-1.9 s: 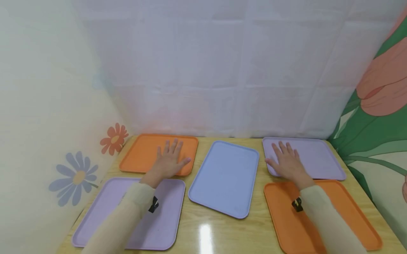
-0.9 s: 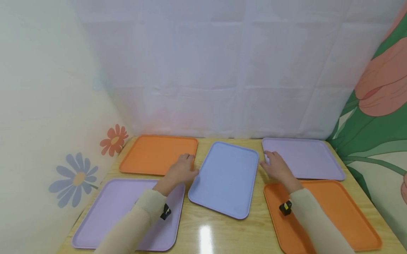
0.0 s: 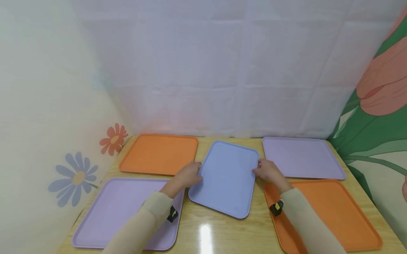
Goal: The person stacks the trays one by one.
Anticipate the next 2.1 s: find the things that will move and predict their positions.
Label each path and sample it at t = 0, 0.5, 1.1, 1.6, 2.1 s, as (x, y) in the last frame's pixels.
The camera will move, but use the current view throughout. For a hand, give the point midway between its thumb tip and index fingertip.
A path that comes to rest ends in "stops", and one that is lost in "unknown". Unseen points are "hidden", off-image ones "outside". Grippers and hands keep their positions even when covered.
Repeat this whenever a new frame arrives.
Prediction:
left hand: (188, 169) (186, 171) (188, 177) (189, 182) (189, 182)
right hand: (242, 165) (244, 167) (242, 163) (241, 162) (246, 158)

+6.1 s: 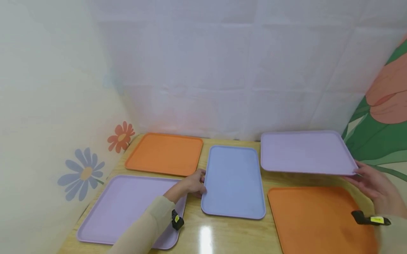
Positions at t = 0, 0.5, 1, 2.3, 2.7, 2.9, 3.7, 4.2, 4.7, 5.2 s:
lavender plastic tray: hidden hidden (271, 155) (248, 156) (247, 152) (247, 152) (247, 154) (245, 168) (241, 174) (240, 173)
left hand: (193, 182) (195, 178) (199, 164) (196, 157) (196, 158) (197, 158) (194, 158) (195, 157) (198, 159) (198, 160)

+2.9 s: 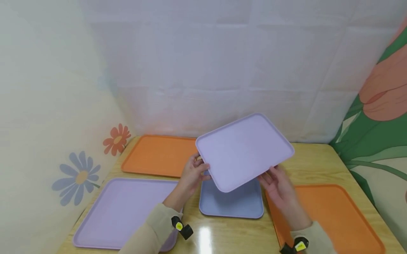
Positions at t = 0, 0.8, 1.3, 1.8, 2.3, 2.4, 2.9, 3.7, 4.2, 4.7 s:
lavender plastic tray: (244, 152) (244, 153) (242, 168) (238, 174) (237, 173) (237, 174) (235, 175) (233, 177) stops
left hand: (194, 158) (191, 159) (192, 157) (195, 160) (195, 161) (195, 161) (195, 163) (194, 166) (193, 167) (192, 169)
right hand: (255, 162) (256, 160) (259, 163) (254, 160) (251, 160) (250, 160) (247, 163) (244, 166) stops

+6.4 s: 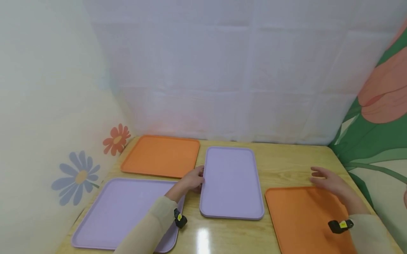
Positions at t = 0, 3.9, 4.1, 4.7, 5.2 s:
orange plastic tray: (318, 221) hidden hidden (259, 187) (244, 164)
left hand: (192, 173) (211, 164) (212, 162) (197, 163) (189, 162)

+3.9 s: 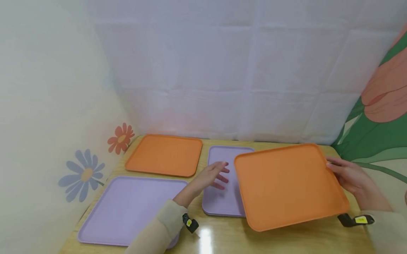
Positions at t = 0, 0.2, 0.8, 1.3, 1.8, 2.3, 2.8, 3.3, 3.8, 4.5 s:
orange plastic tray: hidden hidden (260, 185) (246, 161) (244, 160) (244, 164) (239, 176) (237, 175) stops
left hand: (213, 162) (214, 161) (200, 162) (191, 160) (192, 165) (196, 171) (197, 162) (196, 164) stops

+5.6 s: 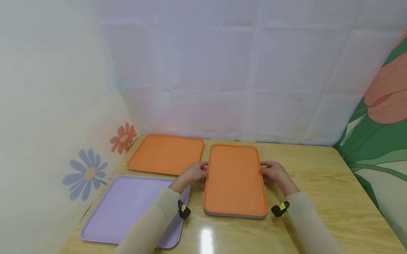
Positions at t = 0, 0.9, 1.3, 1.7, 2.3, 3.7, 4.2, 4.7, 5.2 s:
lavender plastic tray: (136, 210) (136, 210) (136, 210) (136, 210) (136, 210) hidden (146, 203) (163, 180) (188, 164)
left hand: (195, 169) (171, 166) (145, 167) (120, 172) (104, 181) unknown

